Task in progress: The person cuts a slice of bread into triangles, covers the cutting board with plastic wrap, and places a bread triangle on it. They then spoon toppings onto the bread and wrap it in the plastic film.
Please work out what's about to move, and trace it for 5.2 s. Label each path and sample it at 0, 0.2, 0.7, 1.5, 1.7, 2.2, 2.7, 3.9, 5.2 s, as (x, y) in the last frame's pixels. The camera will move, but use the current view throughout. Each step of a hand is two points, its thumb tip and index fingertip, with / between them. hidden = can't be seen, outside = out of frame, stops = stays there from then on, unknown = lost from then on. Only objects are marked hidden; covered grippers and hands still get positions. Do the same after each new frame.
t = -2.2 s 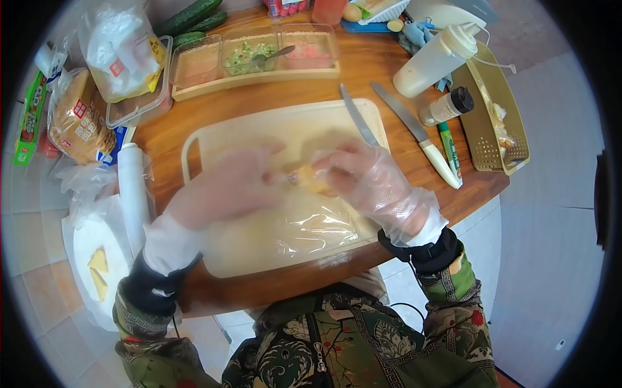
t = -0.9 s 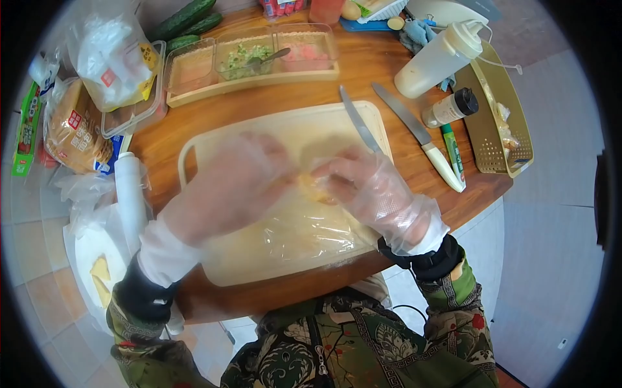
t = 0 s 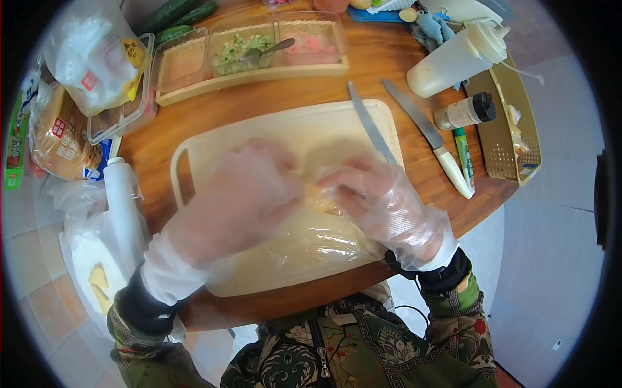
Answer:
clear plastic wrap sheet: (316, 235) (314, 235) (306, 236) (311, 232) (312, 232) (326, 232) (330, 232) (331, 234) (342, 236)
left hand: (288, 201)/(291, 192) (282, 205)/(285, 195) (271, 218)/(259, 209) (277, 228)/(266, 224) (276, 233)/(266, 229) (302, 228)/(295, 218) (304, 243)/(309, 219) (283, 216)/(309, 183) (289, 212)/(322, 197)
right hand: (337, 192)/(326, 183) (338, 193)/(326, 184) (341, 196)/(324, 186) (341, 195)/(327, 186) (340, 196)/(328, 185) (338, 193)/(329, 183) (339, 193)/(327, 182) (340, 192)/(327, 185) (399, 250)/(382, 245)

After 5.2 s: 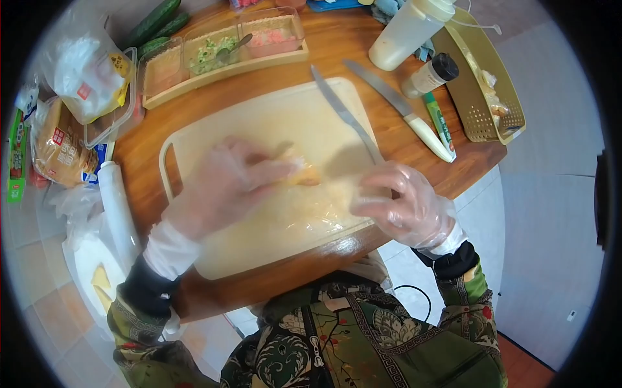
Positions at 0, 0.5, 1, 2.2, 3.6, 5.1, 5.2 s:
clear plastic wrap sheet: (316, 204) (310, 205) (307, 202) (303, 200) (299, 168) (299, 161) (299, 160)
left hand: (265, 187)/(291, 167) (264, 185)/(292, 167) (263, 189)/(291, 166) (269, 186)/(292, 166) (282, 180)/(283, 171) (286, 163)/(278, 160) (284, 157)/(273, 156)
right hand: (378, 215)/(356, 208) (358, 226)/(353, 221) (349, 223)/(335, 218) (336, 223)/(332, 200) (316, 158)/(315, 121) (314, 157)/(313, 151) (313, 158)/(312, 153)

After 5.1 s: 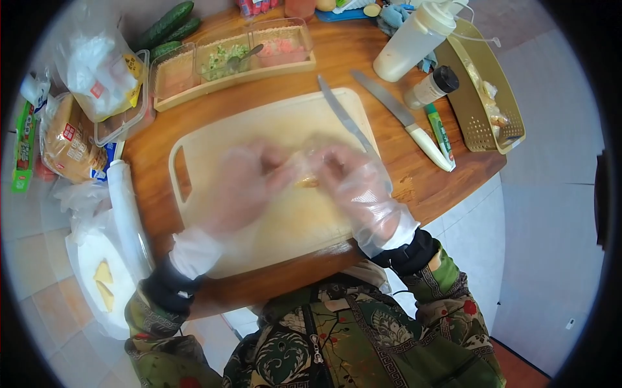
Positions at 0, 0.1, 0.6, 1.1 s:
small triangular sandwich: (302, 171) (302, 170) (314, 169) (314, 178)
clear plastic wrap sheet: (305, 168) (305, 167) (316, 165) (316, 175)
left hand: (293, 169)/(285, 166) (292, 163)/(281, 162) (299, 167)/(293, 155) (299, 180)/(295, 160)
right hand: (319, 164)/(319, 159) (318, 165)/(318, 161) (334, 162)/(328, 155) (328, 203)/(319, 146)

